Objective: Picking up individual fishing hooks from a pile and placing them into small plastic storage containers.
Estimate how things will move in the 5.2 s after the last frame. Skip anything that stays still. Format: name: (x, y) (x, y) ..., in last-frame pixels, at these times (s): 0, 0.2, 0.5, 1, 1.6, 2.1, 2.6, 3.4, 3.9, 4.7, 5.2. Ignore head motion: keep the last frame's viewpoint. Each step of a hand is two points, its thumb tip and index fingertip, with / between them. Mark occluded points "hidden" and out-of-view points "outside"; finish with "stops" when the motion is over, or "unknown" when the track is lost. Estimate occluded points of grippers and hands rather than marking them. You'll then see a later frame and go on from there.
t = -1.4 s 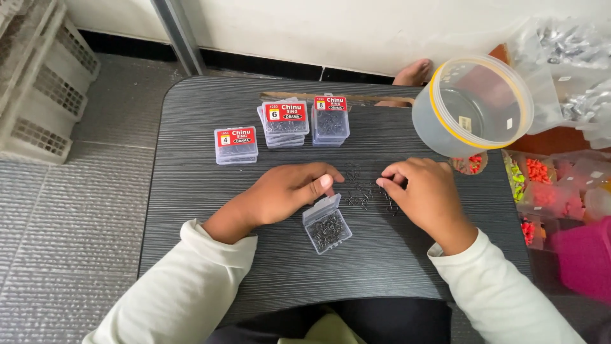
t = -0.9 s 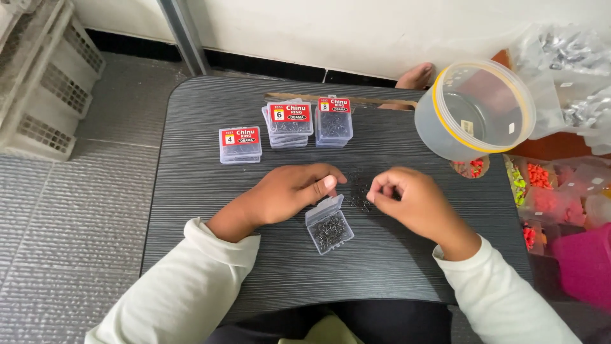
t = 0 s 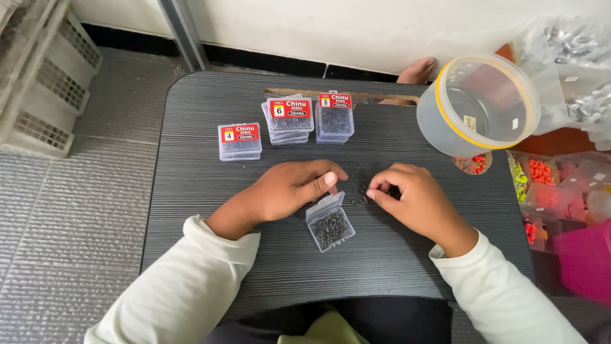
right hand: (374, 192)/(369, 188) (381, 192)/(377, 186) (378, 192)/(374, 188) (373, 200)/(366, 189) (373, 190)/(368, 187) (373, 188)/(364, 184) (362, 201)/(360, 196) (364, 204)/(356, 196) (358, 202)/(358, 198) (361, 195)/(357, 191) (356, 188)/(356, 184)

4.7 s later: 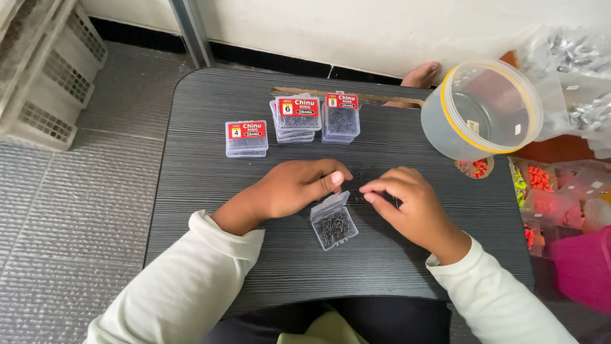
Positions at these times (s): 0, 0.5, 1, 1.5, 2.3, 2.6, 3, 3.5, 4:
right hand: (366, 195)/(362, 191) (361, 188)/(360, 184) (363, 210)/(360, 207) (381, 192)/(377, 181) (378, 189)/(375, 185) (380, 186)/(376, 181) (375, 200)/(374, 196) (377, 196)/(375, 193) (378, 197)/(372, 190)

